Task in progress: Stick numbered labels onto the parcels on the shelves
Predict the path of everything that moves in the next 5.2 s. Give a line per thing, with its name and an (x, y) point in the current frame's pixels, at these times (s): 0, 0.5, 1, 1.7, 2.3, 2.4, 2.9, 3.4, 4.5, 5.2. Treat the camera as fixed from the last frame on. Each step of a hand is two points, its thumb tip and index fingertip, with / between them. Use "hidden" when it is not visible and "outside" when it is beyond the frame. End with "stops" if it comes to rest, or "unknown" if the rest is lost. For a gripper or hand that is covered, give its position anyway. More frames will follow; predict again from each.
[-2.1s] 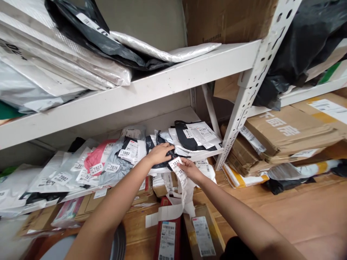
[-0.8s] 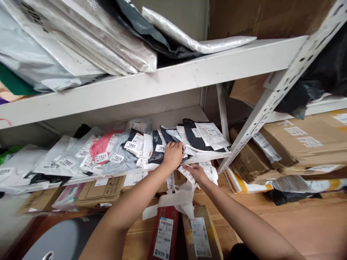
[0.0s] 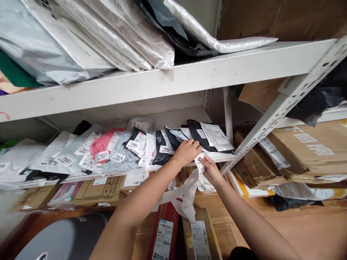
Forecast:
strip of numbered labels: (198, 168) (196, 167) (194, 167) (191, 167) (201, 178) (204, 181) (204, 174) (206, 169) (195, 171) (193, 170)
left hand: (197, 150)/(198, 150) (186, 156)/(187, 156) (193, 153)/(194, 153) (189, 152)/(186, 151) (186, 151)/(188, 149) (185, 151)/(188, 150) (191, 152)/(189, 149) (200, 145)/(196, 145) (194, 147)/(196, 151) (193, 150)/(191, 152)

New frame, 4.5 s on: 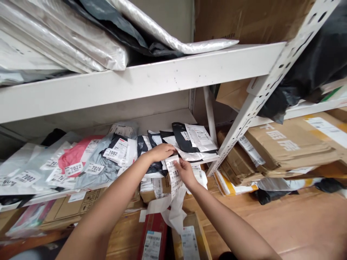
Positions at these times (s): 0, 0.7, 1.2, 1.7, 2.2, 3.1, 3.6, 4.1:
strip of numbered labels: (175, 178) (174, 177) (176, 176) (181, 198) (191, 175) (190, 177) (200, 184) (199, 171)
left hand: (174, 152)/(177, 155) (174, 155)/(173, 156) (174, 157)/(173, 155) (172, 154)/(172, 149) (183, 157)/(185, 158) (183, 157)/(181, 157) (182, 158)/(181, 153) (185, 158)/(188, 160)
right hand: (175, 160)/(172, 163) (175, 158)/(173, 157) (175, 161)/(176, 168) (175, 190)/(183, 190) (191, 163)/(189, 165) (188, 163)/(191, 170) (197, 176)/(195, 174) (199, 159)/(195, 157)

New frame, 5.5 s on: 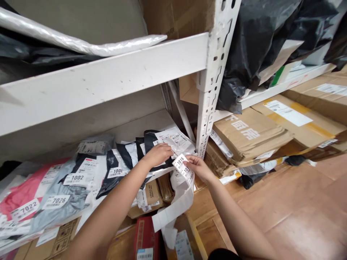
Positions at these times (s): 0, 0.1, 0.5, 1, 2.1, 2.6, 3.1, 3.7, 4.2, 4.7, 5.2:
strip of numbered labels: (184, 170) (181, 169) (179, 170) (177, 173) (193, 170) (187, 164) (182, 166) (193, 179) (176, 171) (150, 178) (159, 177)
black mailer with large white shipping labels: (169, 142) (169, 142) (169, 142) (169, 142) (169, 142) (169, 142) (169, 142) (169, 142) (157, 147) (134, 151) (144, 154)
bunch of black and white mailers: (126, 160) (126, 160) (126, 160) (126, 160) (126, 160) (126, 160) (126, 160) (126, 160) (125, 162) (106, 162) (106, 166)
white mailer numbered 1007: hidden hidden hidden hidden hidden hidden hidden hidden hidden (86, 200) (100, 196)
left hand: (171, 156)/(172, 158) (168, 157)/(172, 159) (173, 157)/(172, 157) (170, 156)/(167, 157) (177, 153)/(186, 142) (174, 149)/(180, 151) (177, 149)/(176, 149) (175, 150)/(174, 151) (156, 178)/(155, 153) (125, 182)/(123, 163) (92, 204)/(76, 181)
right hand: (184, 163)/(182, 161) (181, 161)/(179, 161) (179, 157)/(178, 158) (174, 157)/(175, 162) (195, 170)/(195, 170) (186, 155)/(184, 153) (181, 153)/(180, 156) (182, 171)/(191, 174) (168, 147)/(168, 146) (140, 153)/(145, 157) (149, 153)/(155, 155)

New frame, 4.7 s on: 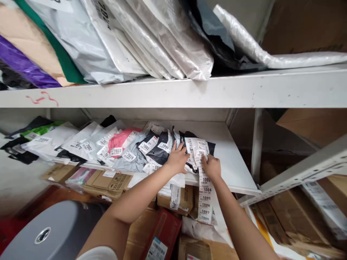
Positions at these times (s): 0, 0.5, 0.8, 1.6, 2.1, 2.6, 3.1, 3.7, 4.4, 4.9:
strip of numbered labels: (205, 184) (213, 189) (211, 187) (202, 180) (202, 187) (199, 188) (201, 185) (213, 187) (186, 247) outside
black mailer with large white shipping labels: (198, 150) (201, 157) (198, 155) (193, 150) (195, 149) (194, 149) (195, 145) (200, 149) (204, 152) (204, 152)
black mailer numbered 1002: (149, 144) (149, 144) (149, 144) (146, 145) (143, 148) (141, 151) (147, 145) (151, 148) stops
white mailer numbered 1006: hidden (159, 177) (159, 177) (159, 177) (159, 177) (162, 174) (161, 168) stops
white mailer numbered 1007: (157, 170) (166, 173) (166, 174) (170, 163) stops
length of white backing paper: hidden hidden hidden hidden hidden hidden hidden hidden (210, 237) outside
left hand: (187, 174)/(191, 157) (165, 177)/(160, 152) (157, 179)/(157, 156) (146, 150)/(138, 144) (139, 152)/(137, 150) (156, 173)/(153, 161) (152, 148)/(150, 138) (177, 196)/(181, 188) (181, 220)/(182, 219) outside
right hand: (204, 155)/(205, 161) (210, 159)/(215, 165) (206, 156)/(211, 163) (196, 151)/(198, 154) (197, 152)/(200, 157) (195, 151)/(198, 156) (197, 149)/(202, 155) (216, 160)/(218, 163) outside unknown

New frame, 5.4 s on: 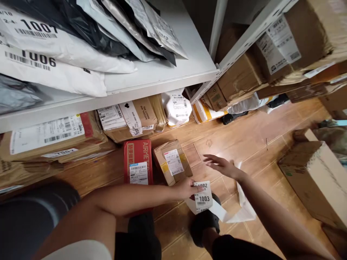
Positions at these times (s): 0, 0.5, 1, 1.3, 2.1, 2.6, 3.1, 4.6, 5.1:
strip of numbered labels: (203, 197) (181, 216) (181, 218) (173, 231) (165, 247) (158, 227) (159, 227) (152, 241) (152, 236)
red cardboard box: (138, 170) (138, 170) (138, 170) (138, 170) (138, 170) (138, 170) (138, 170) (138, 170) (139, 179)
left hand: (206, 188)/(203, 192) (179, 202)/(180, 202) (177, 204)/(177, 201) (176, 214)/(173, 219) (166, 243)/(161, 243) (151, 217)/(157, 214) (153, 213)/(151, 209) (141, 233)/(142, 224) (141, 224)/(145, 223)
right hand: (207, 165)/(204, 158) (186, 202)/(183, 197) (184, 205)/(182, 197) (177, 222)/(180, 217) unknown

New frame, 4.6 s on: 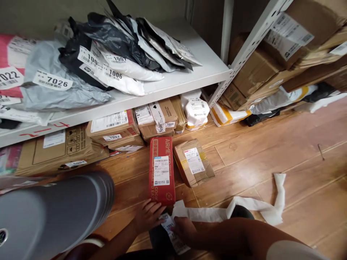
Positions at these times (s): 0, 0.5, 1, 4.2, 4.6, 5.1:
strip of numbered labels: (173, 231) (174, 226) (169, 227) (248, 196) stops
small brown box with yellow tape: (194, 162) (194, 162) (194, 162) (206, 110) (191, 101) (191, 102)
left hand: (164, 217)/(165, 209) (164, 209)/(167, 209) (159, 219)/(162, 221) (200, 131)/(188, 107) (189, 113)/(179, 107) (159, 162)/(164, 168)
right hand: (173, 230)/(175, 230) (170, 214)/(171, 215) (164, 210)/(166, 211) (224, 125)/(231, 105) (202, 108)/(210, 87) (186, 163)/(184, 163)

